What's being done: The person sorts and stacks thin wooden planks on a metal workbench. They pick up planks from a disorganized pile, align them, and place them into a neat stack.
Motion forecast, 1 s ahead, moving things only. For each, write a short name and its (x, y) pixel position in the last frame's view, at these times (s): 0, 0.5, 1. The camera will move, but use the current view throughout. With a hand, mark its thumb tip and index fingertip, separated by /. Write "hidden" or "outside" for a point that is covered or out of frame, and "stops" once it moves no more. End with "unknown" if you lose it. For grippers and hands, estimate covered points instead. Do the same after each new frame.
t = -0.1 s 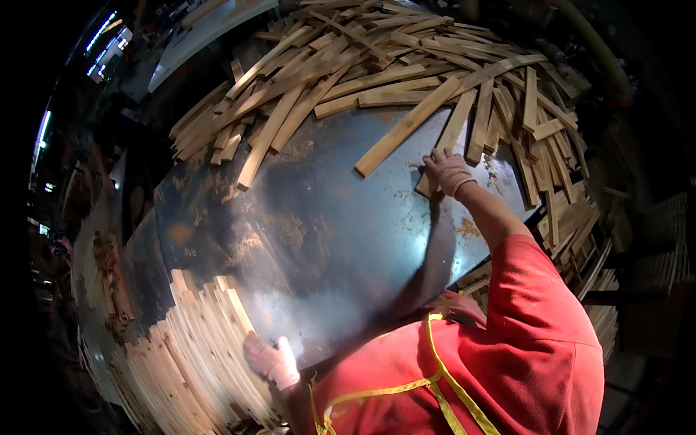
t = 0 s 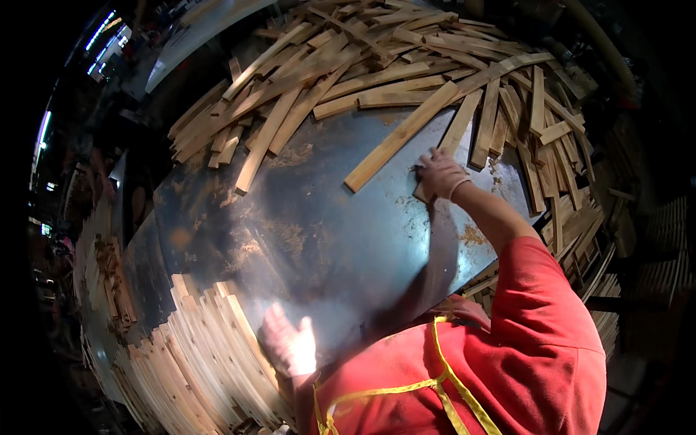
long wooden plank: (400, 136) (349, 170) (309, 302)
shorter pale wooden plank: (450, 144) (390, 243) (307, 302)
left hand: (306, 323)/(272, 306) (377, 295)/(357, 268) (331, 343)/(314, 331)
right hand: (431, 195)/(423, 174) (378, 174)/(366, 158) (329, 284)/(332, 287)

